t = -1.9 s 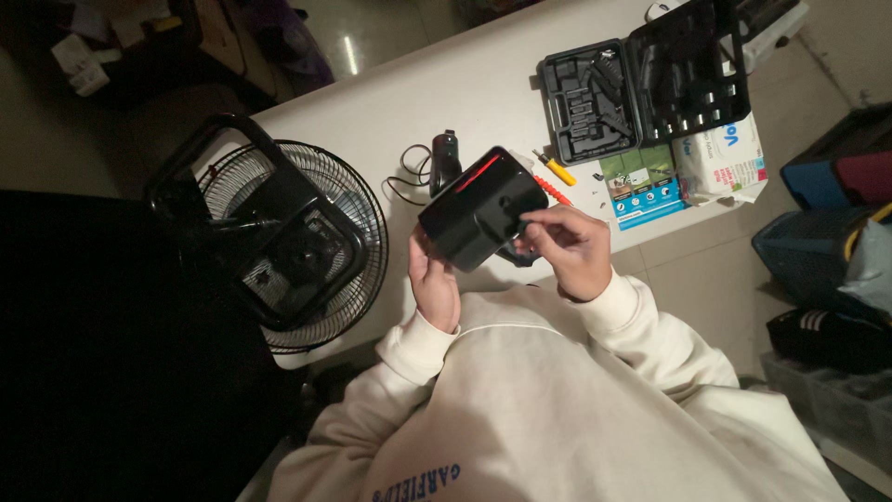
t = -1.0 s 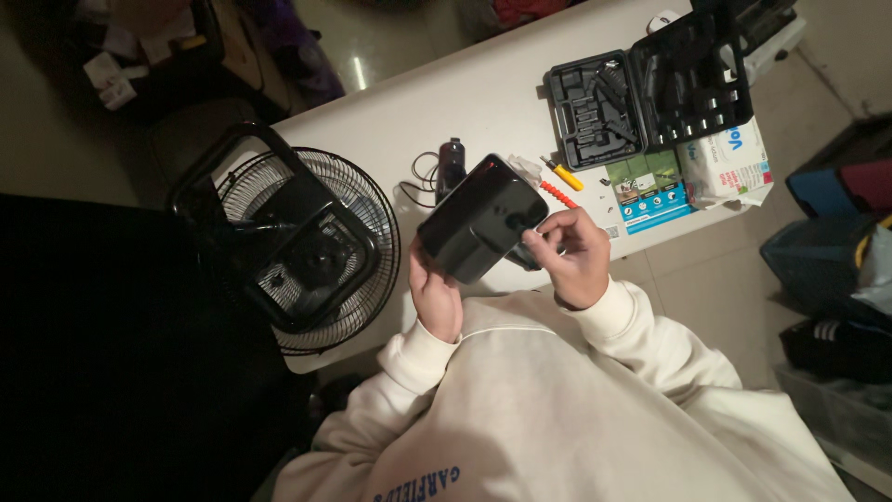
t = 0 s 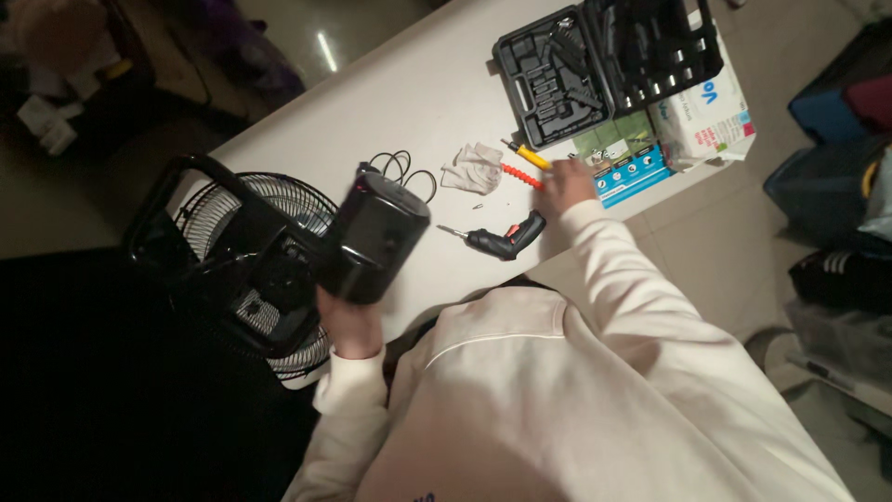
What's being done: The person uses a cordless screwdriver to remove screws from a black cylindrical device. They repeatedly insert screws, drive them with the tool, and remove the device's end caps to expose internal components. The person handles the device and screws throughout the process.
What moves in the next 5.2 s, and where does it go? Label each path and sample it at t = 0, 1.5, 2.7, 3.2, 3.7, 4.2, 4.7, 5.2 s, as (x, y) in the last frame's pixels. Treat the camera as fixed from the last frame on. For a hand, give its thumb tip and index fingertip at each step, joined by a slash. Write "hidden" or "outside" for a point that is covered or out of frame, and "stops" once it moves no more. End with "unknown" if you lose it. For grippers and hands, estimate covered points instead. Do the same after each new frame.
black cylindrical fan motor housing: (374, 237) (375, 207) (431, 244) (438, 267) (433, 268) (410, 278) (401, 286) (408, 289)
small black knob: hidden hidden (407, 227) (437, 265) (422, 294) (418, 278) (402, 298) (439, 282)
left hand: (333, 277)/(334, 254) (350, 251)/(351, 235) (392, 269)/(389, 250) (385, 292)/(387, 267) (379, 290)/(383, 265) (375, 295)/(372, 267) (360, 299)/(363, 271) (359, 308)/(361, 276)
right hand: (545, 174)/(549, 160) (283, 345)/(257, 338) (414, 239)/(405, 219) (453, 279)/(436, 261) (461, 299)/(420, 290) (425, 292)/(440, 278) (420, 309)/(411, 289) (429, 321)/(408, 223)

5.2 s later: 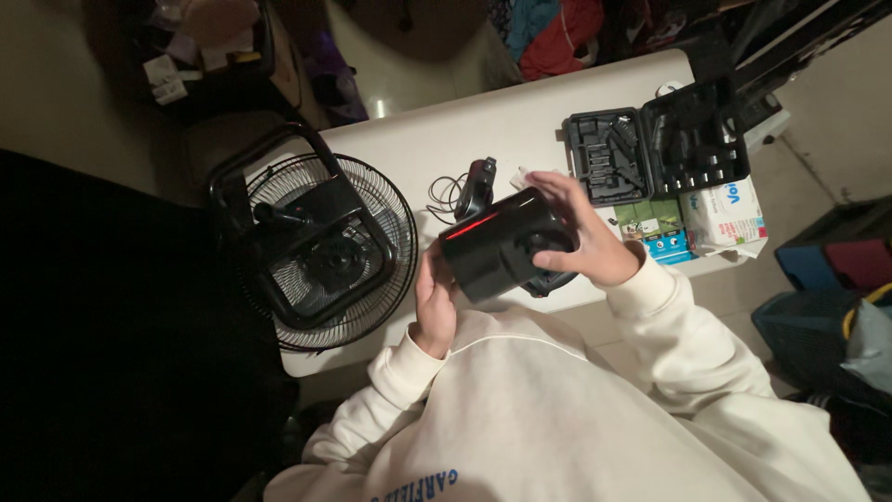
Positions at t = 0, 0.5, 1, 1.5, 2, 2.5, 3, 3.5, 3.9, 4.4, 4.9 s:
black cylindrical fan motor housing: (505, 244) (503, 250) (513, 249) (493, 252) (492, 251) (494, 255) (478, 245) (460, 242) (479, 234) (487, 229) (486, 232)
small black knob: (535, 244) (545, 260) (552, 250) (513, 241) (506, 243) (500, 244) (494, 246) hidden hidden hidden hidden
left hand: (443, 259)/(448, 235) (448, 276)/(449, 233) (438, 262)/(457, 231) (424, 252)/(454, 231) (411, 257)/(439, 230) (418, 255)/(449, 233) (409, 247)/(440, 226) (403, 236)/(432, 226) (431, 220)/(456, 215) (442, 214)/(467, 210) (437, 217)/(467, 214)
right hand: (536, 261)/(538, 175) (537, 274)/(535, 191) (549, 262)/(545, 181) (549, 257)/(535, 211) (541, 276)/(510, 248) (527, 268)/(520, 241) (582, 202)/(576, 173) (562, 294)/(555, 268) (600, 263)/(610, 258) (604, 258)/(610, 254) (628, 247)/(631, 245)

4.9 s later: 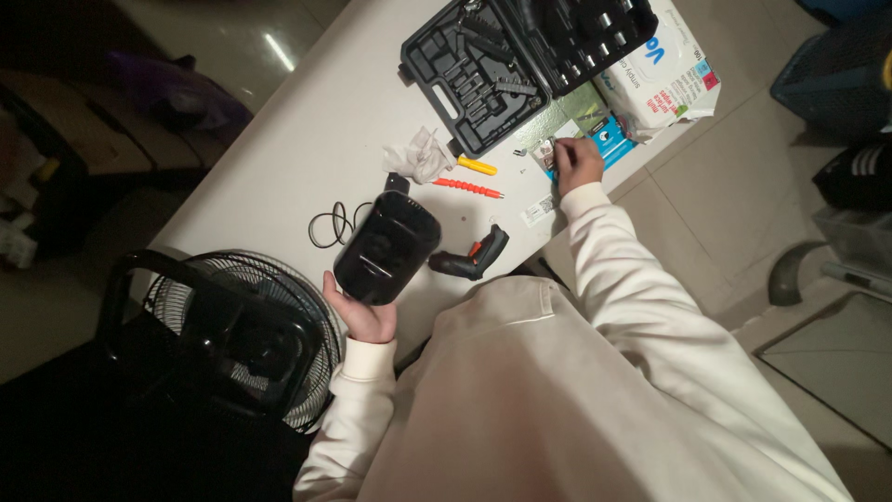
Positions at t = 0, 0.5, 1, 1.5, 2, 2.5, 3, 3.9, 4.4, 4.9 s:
black cylindrical fan motor housing: (387, 248) (389, 252) (391, 252) (415, 252) (419, 256) (418, 254) (418, 253) (364, 280) (370, 265) (364, 272)
black and orange cordless screwdriver: (471, 259) (471, 259) (471, 259) (471, 259) hidden hidden hidden (472, 249) (459, 350) (428, 366)
small black knob: hidden hidden (390, 243) (423, 233) (430, 239) (428, 236) (427, 234) (364, 260) (374, 243) (372, 252)
small metal screw: hidden (568, 168) (554, 163) (489, 247) (437, 279) (431, 278) (449, 249) (384, 271) (399, 255) (400, 261)
left hand: (325, 274)/(357, 242) (327, 277)/(358, 246) (330, 279)/(358, 250) (355, 282)/(381, 251) (361, 288)/(384, 261) (361, 285)/(383, 262) (360, 290)/(382, 264) (326, 324)/(330, 297) (326, 316)/(331, 288) (322, 321)/(323, 296)
right hand: (558, 144)/(562, 140) (558, 161)/(561, 158) (553, 168)/(557, 161) (494, 252)/(498, 246) (446, 291)/(442, 284) (444, 292)/(435, 284) (453, 284)/(445, 280) (508, 265)/(486, 229) (533, 326)/(499, 297) (508, 326)/(475, 301)

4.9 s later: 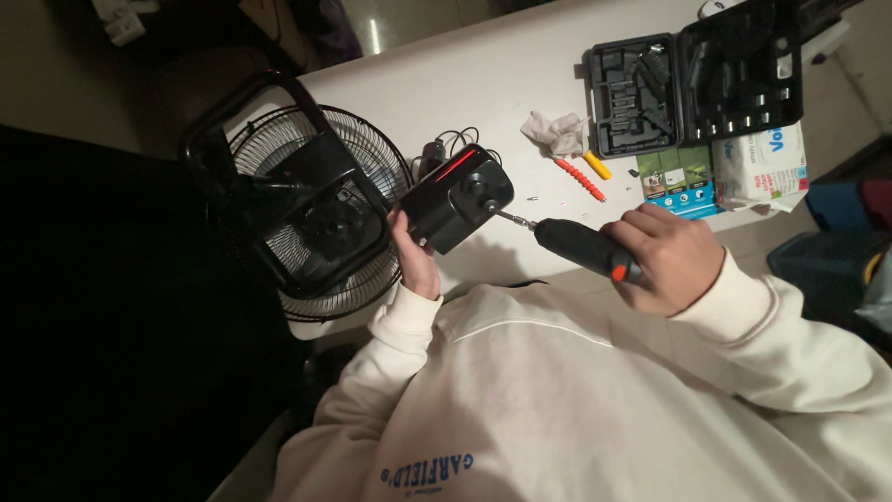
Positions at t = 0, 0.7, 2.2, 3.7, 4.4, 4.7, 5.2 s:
black cylindrical fan motor housing: (456, 199) (456, 198) (458, 196) (467, 201) (481, 196) stops
black and orange cordless screwdriver: (587, 248) (584, 248) (584, 244) (556, 246) (573, 240) (571, 245) (554, 249)
small black knob: (474, 185) (475, 184) (479, 181) (493, 192) (500, 184) stops
small metal screw: (492, 206) (493, 205) (496, 203) (507, 214) (518, 201) stops
left hand: (398, 218)/(403, 201) (399, 218)/(403, 199) (400, 218)/(403, 199) (413, 212)/(419, 197) (443, 206)/(434, 194) stops
right hand: (625, 272)/(610, 238) (626, 270)/(610, 233) (631, 267)/(615, 232) (592, 268)/(576, 213) (582, 270)/(610, 231) (584, 277)/(600, 233) (568, 279)/(579, 241)

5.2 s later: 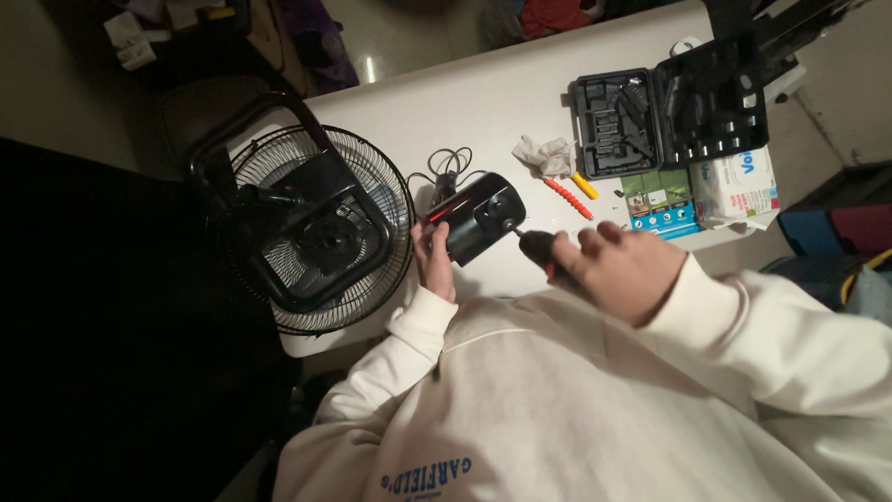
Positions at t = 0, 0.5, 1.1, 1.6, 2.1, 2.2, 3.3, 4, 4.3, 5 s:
black cylindrical fan motor housing: (474, 218) (486, 231) (480, 211) (473, 205) (476, 207) (474, 204) (467, 205) stops
black and orange cordless screwdriver: (544, 252) (541, 253) (542, 243) (535, 227) (539, 223) (552, 217) hidden hidden hidden (560, 232)
small black knob: (492, 208) (507, 232) (494, 200) (490, 193) (492, 198) (491, 194) (483, 191) stops
small metal screw: (509, 224) (512, 250) (505, 215) (499, 208) (503, 213) (501, 209) (502, 197) (497, 199) (502, 200) (602, 221)
left hand: (440, 227)/(430, 215) (453, 228)/(447, 224) (440, 225)/(439, 213) (435, 222)/(429, 208) (438, 218)/(435, 206) (436, 218)/(432, 206) (428, 215)/(425, 204) (428, 217)/(425, 206) (426, 213)/(421, 204) (424, 208)/(423, 194)
right hand: (558, 283)/(567, 247) (543, 271)/(562, 248) (547, 266)/(564, 231) (535, 248)/(559, 224) (542, 243)/(564, 218) (554, 238)/(574, 212) (511, 208)/(509, 191) (499, 212)/(506, 199) (502, 214)/(509, 206) (603, 216)/(607, 216)

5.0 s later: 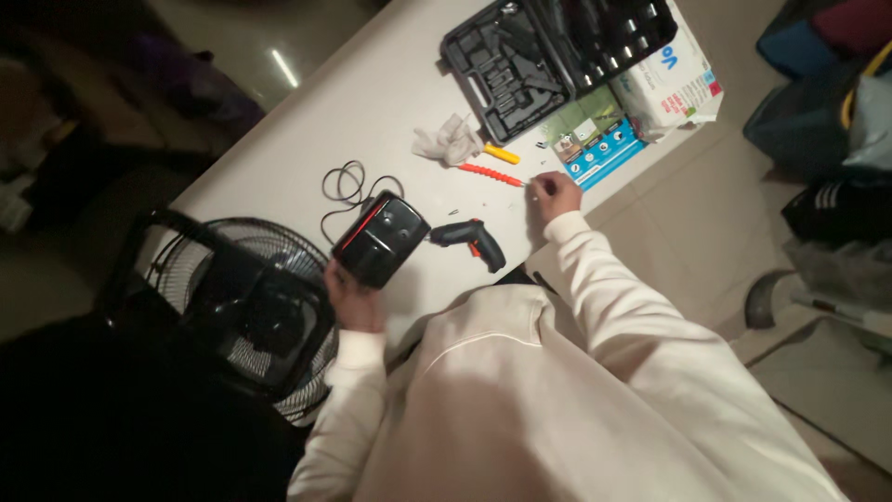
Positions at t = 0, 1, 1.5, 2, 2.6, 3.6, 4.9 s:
black cylindrical fan motor housing: (381, 240) (427, 205) (443, 203) (445, 204) (442, 205) (438, 209) (438, 212)
small black knob: (389, 219) (434, 189) (453, 185) stops
left hand: (344, 266)/(338, 251) (400, 234)/(386, 214) (413, 226)/(400, 207) (413, 226)/(402, 210) (411, 232)/(400, 215) (406, 234)/(394, 219) (397, 234)/(391, 218)
right hand: (531, 177)/(537, 174) (568, 134)/(567, 129) (539, 174)/(545, 169) (540, 159)/(540, 148) (572, 146)/(572, 143) (564, 165)/(565, 155) (552, 219)/(554, 192)

